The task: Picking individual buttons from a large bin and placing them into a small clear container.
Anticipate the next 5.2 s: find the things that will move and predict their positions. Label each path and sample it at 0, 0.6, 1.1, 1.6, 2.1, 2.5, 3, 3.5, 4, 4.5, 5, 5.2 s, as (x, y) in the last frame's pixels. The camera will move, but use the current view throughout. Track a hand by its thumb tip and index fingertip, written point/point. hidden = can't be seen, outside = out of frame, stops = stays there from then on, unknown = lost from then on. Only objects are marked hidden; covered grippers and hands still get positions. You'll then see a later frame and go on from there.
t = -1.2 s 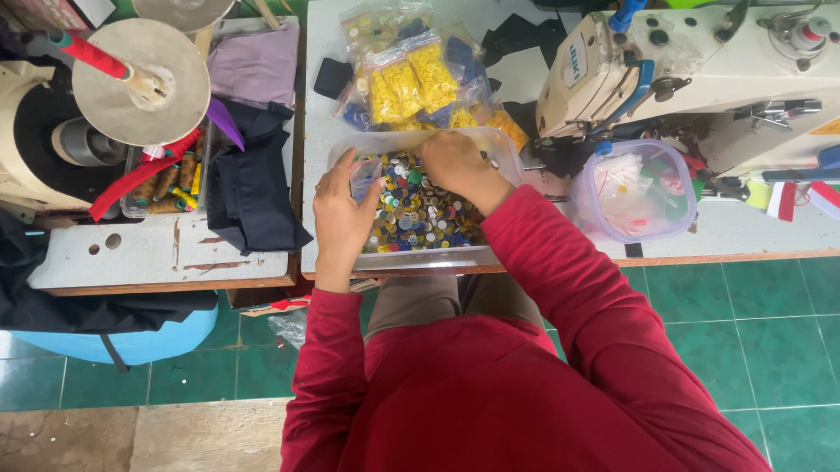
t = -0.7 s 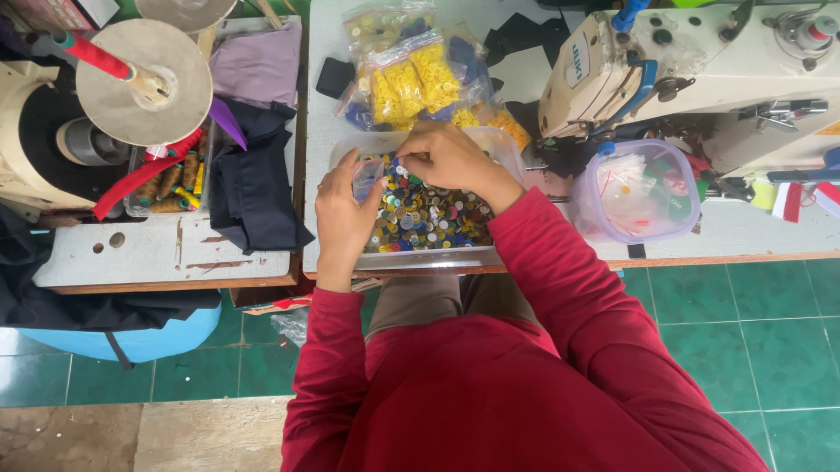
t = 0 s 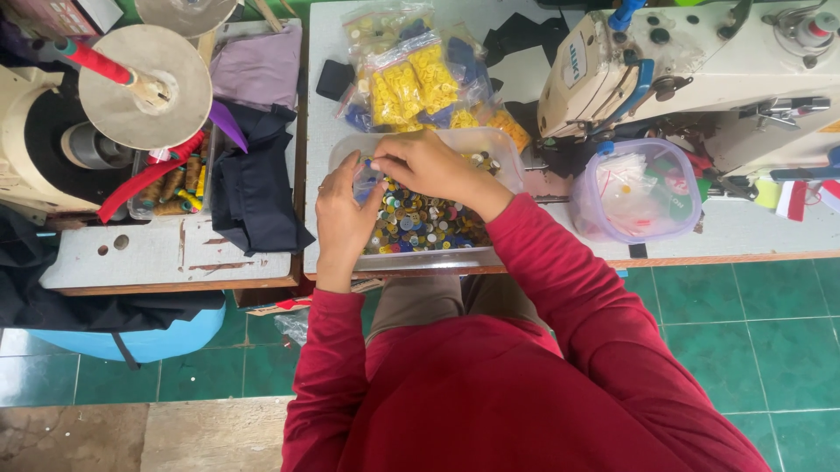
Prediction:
right hand: (379, 160)/(373, 163) (415, 177)/(403, 174) (415, 174)/(406, 180) (423, 179)/(417, 178) (415, 185)/(414, 187) (410, 176)/(409, 179) (375, 169)/(364, 171) (412, 164)/(410, 166) (438, 178)/(445, 179) (417, 171)/(412, 173) (395, 145)/(386, 145) (428, 160)/(426, 161)

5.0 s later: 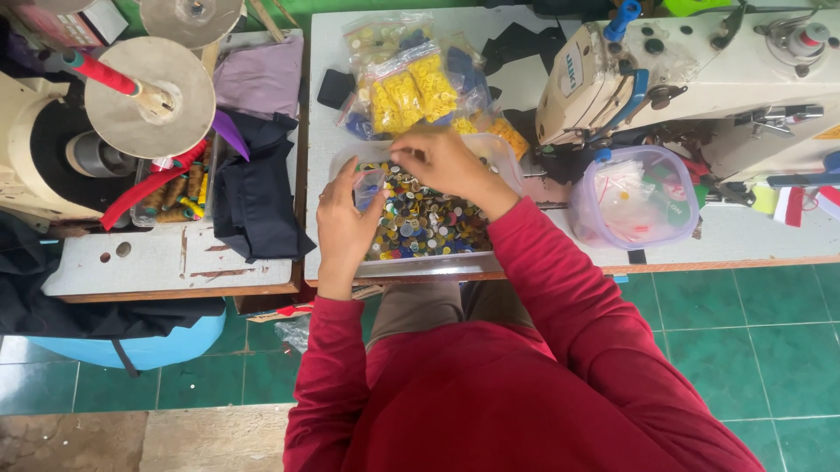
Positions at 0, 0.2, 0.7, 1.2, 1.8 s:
right hand: (395, 154)/(386, 153) (427, 168)/(425, 169) (421, 174)/(420, 178) (382, 174)/(375, 177) (403, 193)/(399, 196)

